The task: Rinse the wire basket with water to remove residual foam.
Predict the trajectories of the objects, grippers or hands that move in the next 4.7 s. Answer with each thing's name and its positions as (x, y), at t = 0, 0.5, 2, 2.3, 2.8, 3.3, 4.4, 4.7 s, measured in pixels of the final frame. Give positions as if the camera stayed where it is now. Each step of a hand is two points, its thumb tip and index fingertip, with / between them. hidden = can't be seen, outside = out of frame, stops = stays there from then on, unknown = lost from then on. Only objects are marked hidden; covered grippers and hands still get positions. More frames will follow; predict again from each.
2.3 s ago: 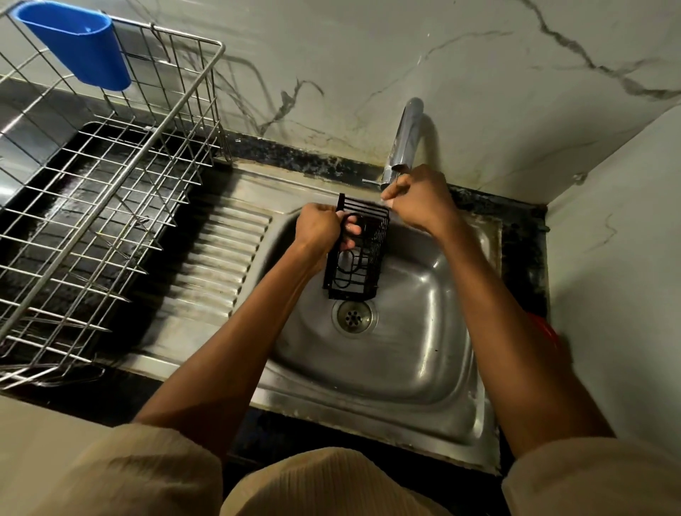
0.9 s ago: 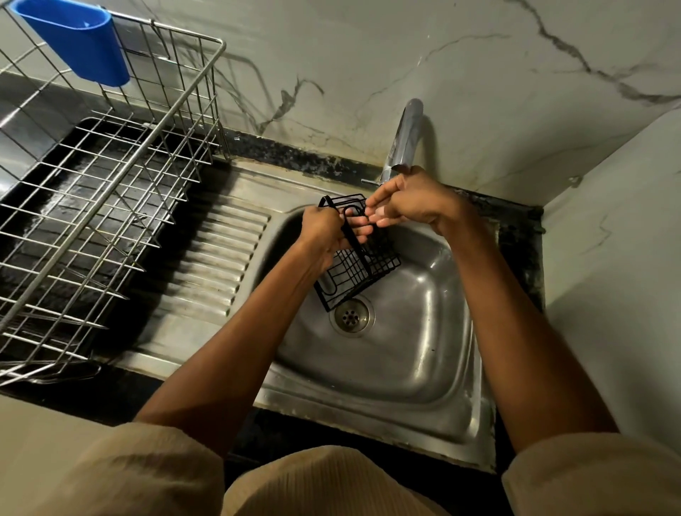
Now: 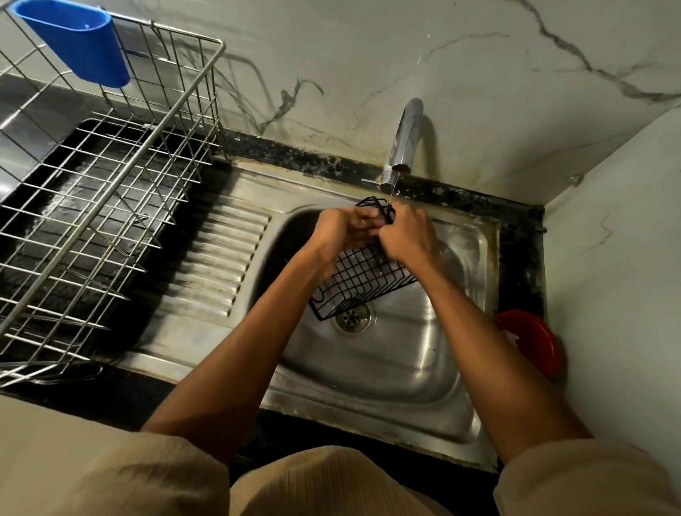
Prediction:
black wire basket: (360, 266) (377, 241) (342, 241) (327, 232) (325, 214) (373, 256) (362, 280) (361, 272)
left hand: (358, 225)/(378, 219) (314, 253)/(323, 255) (295, 259)/(287, 245) (289, 250)/(264, 230) (292, 240)/(266, 227) (346, 226)/(313, 222) (377, 239)/(353, 229) (366, 247)/(351, 223)
right hand: (392, 227)/(393, 197) (443, 252)/(426, 250) (392, 199)/(375, 198) (394, 193)/(379, 202) (399, 222)/(369, 229) (381, 222)/(350, 221) (377, 219)/(353, 213) (391, 216)/(379, 202)

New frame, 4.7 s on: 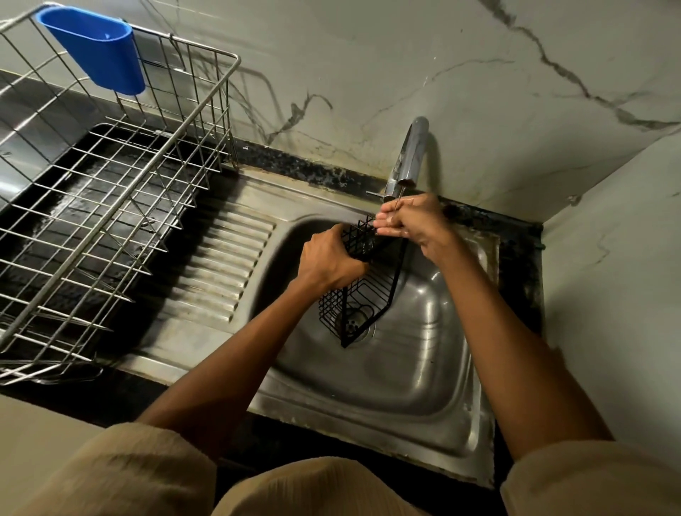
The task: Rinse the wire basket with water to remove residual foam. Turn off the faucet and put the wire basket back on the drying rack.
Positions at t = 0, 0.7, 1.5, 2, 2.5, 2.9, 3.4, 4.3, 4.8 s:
black wire basket: (363, 282) (326, 292) (319, 271) (328, 276) (345, 292) (364, 286) (354, 289) (358, 223) (125, 65)
chrome faucet handle: (377, 195) (388, 182) stops
left hand: (369, 258)/(354, 234) (326, 258)/(309, 260) (312, 251)/(298, 252) (276, 281)/(270, 261) (278, 294)/(290, 286) (285, 270)/(294, 269) (283, 272)/(286, 273) (248, 191)/(266, 187) outside
right hand: (394, 228)/(382, 215) (361, 214)/(371, 186) (380, 210)/(385, 220) (384, 298)/(394, 300) (428, 302)/(431, 291) (447, 297)/(435, 310) (433, 305)/(431, 306) (452, 261)/(455, 252) (289, 120)/(302, 112)

